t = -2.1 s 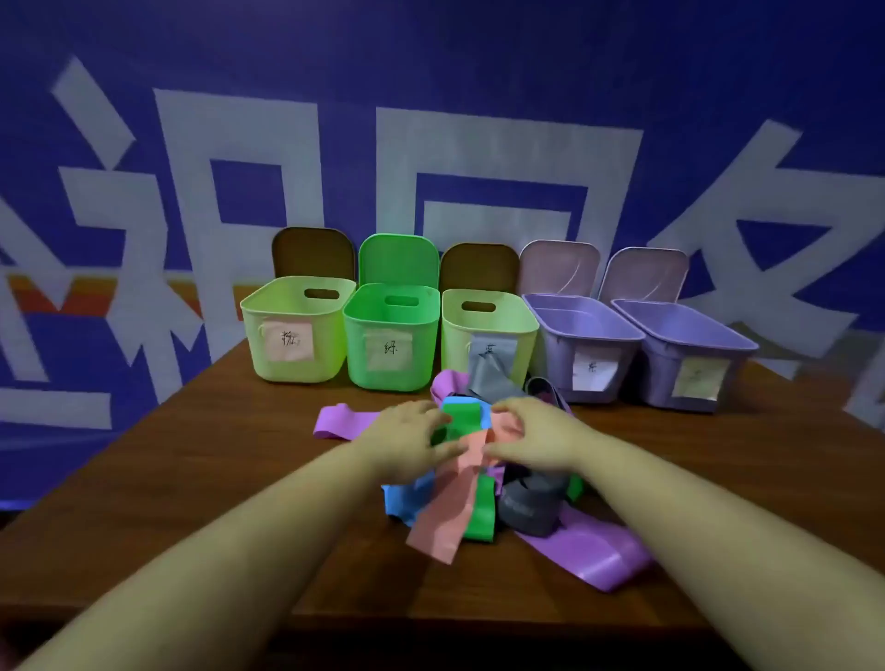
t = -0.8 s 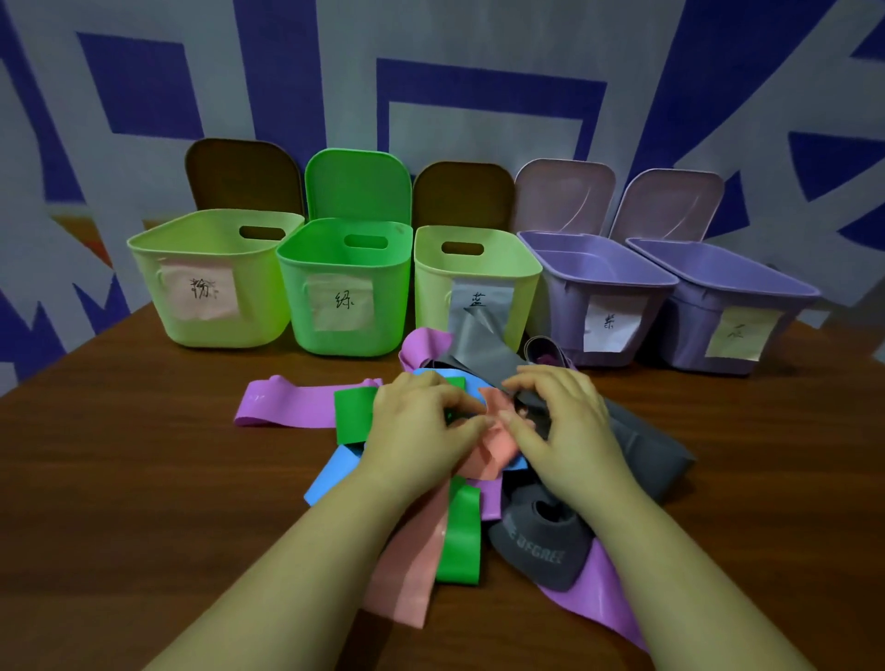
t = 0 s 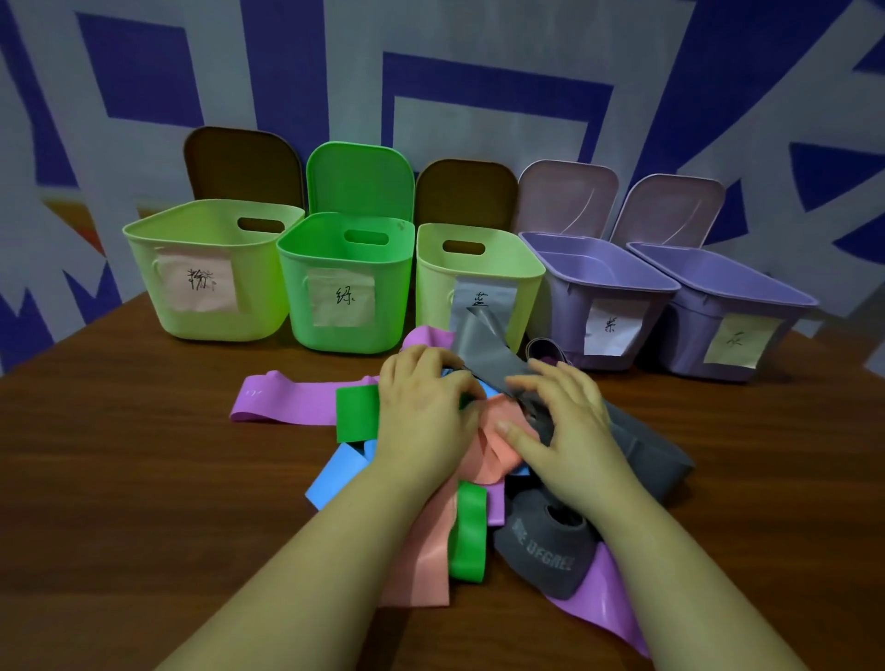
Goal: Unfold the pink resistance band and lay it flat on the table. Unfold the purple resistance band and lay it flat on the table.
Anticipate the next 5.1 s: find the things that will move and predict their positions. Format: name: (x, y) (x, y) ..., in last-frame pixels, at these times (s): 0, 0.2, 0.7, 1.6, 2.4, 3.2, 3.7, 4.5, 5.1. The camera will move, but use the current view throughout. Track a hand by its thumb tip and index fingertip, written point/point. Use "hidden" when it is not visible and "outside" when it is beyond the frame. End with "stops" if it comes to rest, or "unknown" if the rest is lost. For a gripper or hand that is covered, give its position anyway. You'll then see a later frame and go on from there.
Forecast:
pink resistance band: (449, 491) (447, 474) (453, 473) hidden hidden outside outside (34, 551) outside
left hand: (484, 410)/(478, 408) (495, 390)/(490, 394) (487, 378)/(493, 374) (420, 313)/(433, 327) unknown
right hand: (499, 424)/(503, 384) (504, 407)/(510, 395) (508, 375)/(510, 377) (425, 52)/(430, 53) outside (6, 642)/outside (89, 516)/(131, 433) (68, 503)/(100, 437) (222, 469)/(243, 395)

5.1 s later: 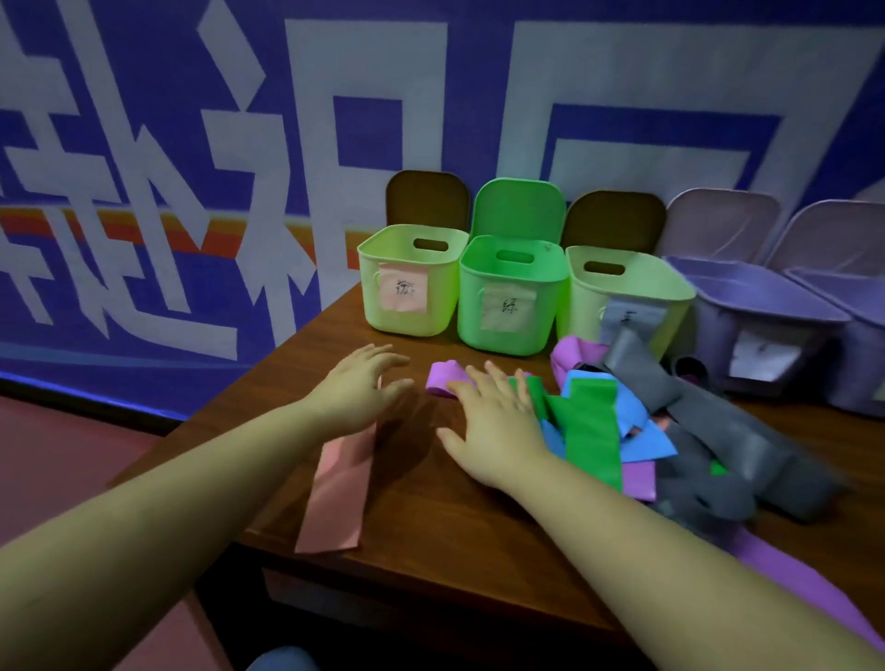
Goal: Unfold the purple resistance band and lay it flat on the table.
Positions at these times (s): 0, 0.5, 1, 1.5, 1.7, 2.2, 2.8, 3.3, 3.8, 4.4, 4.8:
purple resistance band: (447, 376) (482, 386) (487, 365) (495, 332) (481, 308) (554, 459) (578, 549) (588, 577) (593, 590) (597, 470) (797, 501)
left hand: (413, 377)/(413, 353) (467, 370)/(435, 351) (467, 357)/(471, 346) (479, 269)/(492, 264) (450, 233)/(459, 227) (506, 397)/(496, 367) (582, 514)/(582, 506) (559, 491)/(568, 473) (563, 441)/(581, 460) (517, 275)/(535, 291) (623, 181)/(662, 211)
right hand: (438, 422)/(447, 373) (572, 445)/(575, 395) (500, 395)/(516, 337) (493, 335)/(516, 333) (504, 323)/(518, 304) (605, 427)/(633, 413) (586, 472)/(610, 461) (577, 503)/(572, 497) (540, 530)/(534, 500) (558, 478)/(540, 496) (683, 500)/(640, 485)

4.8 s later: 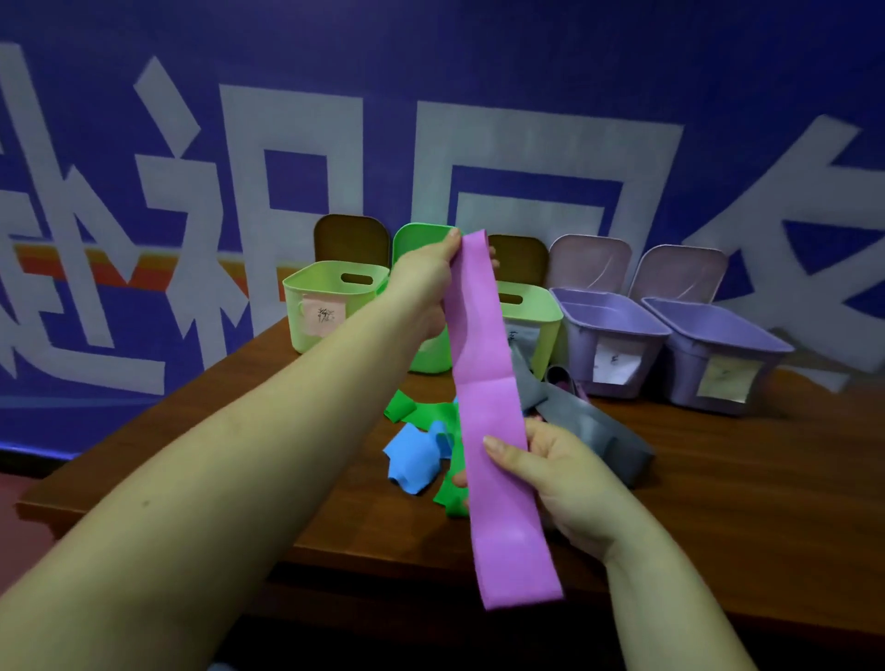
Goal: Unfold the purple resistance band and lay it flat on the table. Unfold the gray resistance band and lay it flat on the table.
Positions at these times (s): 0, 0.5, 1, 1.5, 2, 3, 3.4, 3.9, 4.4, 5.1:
purple resistance band: (491, 415) (688, 457) (676, 496) (672, 469) (677, 474) (710, 510) stops
gray resistance band: (602, 432) (602, 432) (602, 432) (602, 432) (602, 432) (609, 426) (566, 358) (554, 297) (539, 334) (662, 417)
left hand: (461, 232)/(486, 253) (608, 319)/(613, 331) (651, 370)/(649, 378) (661, 382)/(649, 378) (684, 419)/(670, 418) (607, 417)/(603, 416) (562, 301)/(565, 304) (556, 199)/(565, 198) (505, 194)/(514, 191) (589, 314)/(579, 309)
right hand: (482, 447)/(463, 443) (701, 484)/(690, 475) (694, 489)/(709, 457) (658, 491)/(661, 460) (655, 492)/(660, 466) (622, 431)/(638, 383) (578, 309)/(591, 280) (551, 256)/(552, 259) (523, 290)/(515, 303) (703, 457)/(697, 469)

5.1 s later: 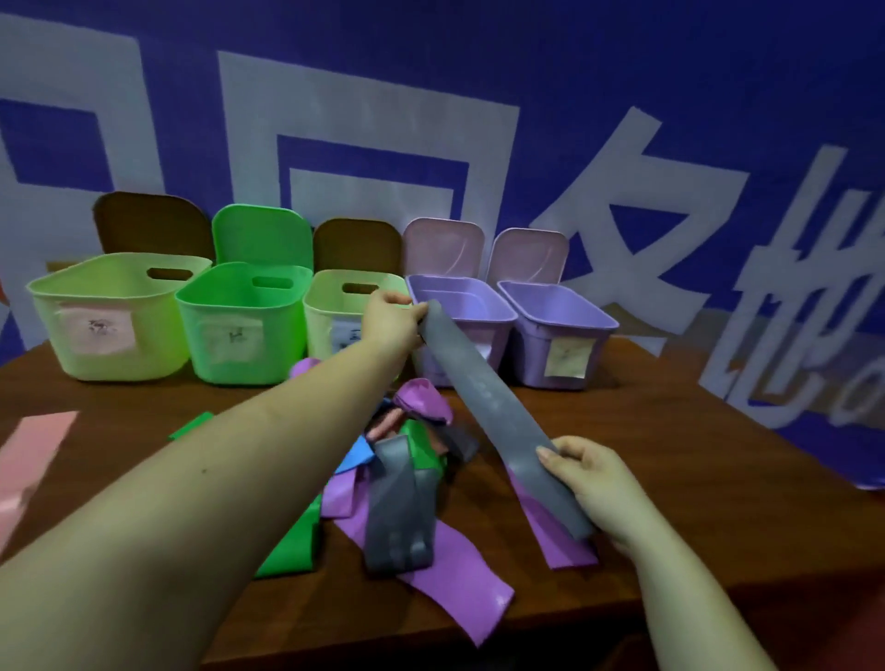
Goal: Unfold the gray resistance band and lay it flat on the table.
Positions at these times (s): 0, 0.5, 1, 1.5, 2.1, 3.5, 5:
gray resistance band: (498, 412) (610, 459) (611, 475) (609, 474) (586, 475) stops
gray resistance band: (400, 512) (400, 512) (400, 512) (400, 512) (400, 512) (324, 511) outside
left hand: (424, 306)/(411, 302) (540, 379)/(554, 360) (586, 423)/(577, 369) (610, 465)/(584, 419) (394, 552)/(395, 477) (229, 494)/(230, 472) (282, 628)/(278, 640)
right hand: (534, 451)/(528, 464) (648, 499)/(652, 502) (635, 482)/(652, 467) (613, 487)/(622, 463) (445, 506)/(451, 455) (372, 498)/(374, 469) outside/(263, 664)

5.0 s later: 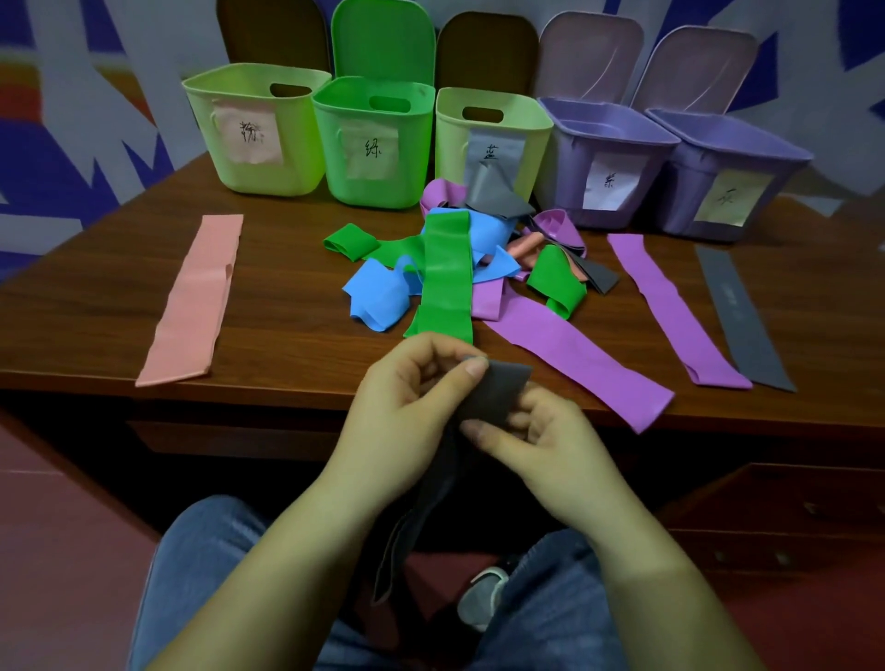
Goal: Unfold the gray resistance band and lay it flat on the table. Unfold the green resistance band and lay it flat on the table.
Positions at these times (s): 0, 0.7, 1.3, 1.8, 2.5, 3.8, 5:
gray resistance band: (456, 436) (495, 421) (484, 374) (502, 287) (720, 277) (745, 324) (757, 306)
left hand: (482, 365)/(486, 367) (480, 270)/(474, 266) (431, 195)/(449, 181) (422, 189)/(414, 127) (655, 216)/(642, 145) (774, 327)/(740, 276) (616, 420)/(604, 386)
right hand: (458, 431)/(458, 394) (476, 386)/(470, 362) (478, 414)/(461, 401) (549, 364)/(538, 341) (776, 334)/(785, 302) (781, 332)/(782, 316) (611, 435)/(596, 382)

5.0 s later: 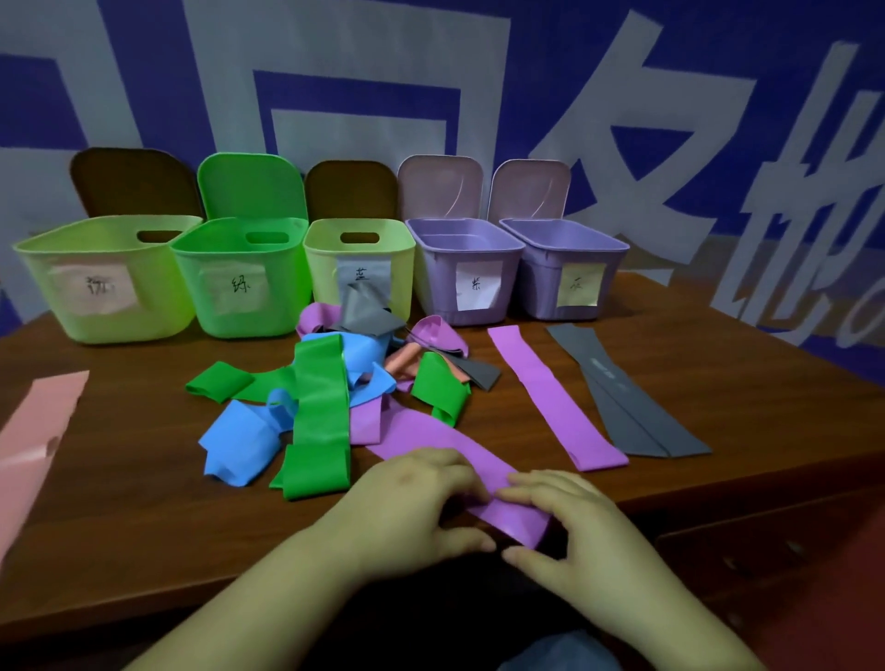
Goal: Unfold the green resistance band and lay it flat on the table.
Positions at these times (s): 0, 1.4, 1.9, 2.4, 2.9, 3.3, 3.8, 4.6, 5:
purple resistance band: (449, 450) (392, 403) (345, 310) (363, 337) (489, 359) (576, 351) (574, 376) (515, 331) (515, 331)
left hand: (500, 542)/(492, 498) (421, 369)/(426, 363) (351, 222)/(352, 245) (273, 185)/(292, 201) (395, 242)/(400, 258) (485, 291)/(492, 276) (533, 363)/(516, 315) (456, 401)/(438, 361) (433, 410)/(419, 408)
right hand: (500, 559)/(483, 495) (420, 379)/(425, 362) (349, 384)/(342, 375) (392, 356)/(378, 347) (526, 395)/(513, 367) (591, 405)/(586, 369) (571, 413)/(563, 387) (487, 398)/(486, 363) (432, 387)/(444, 366)

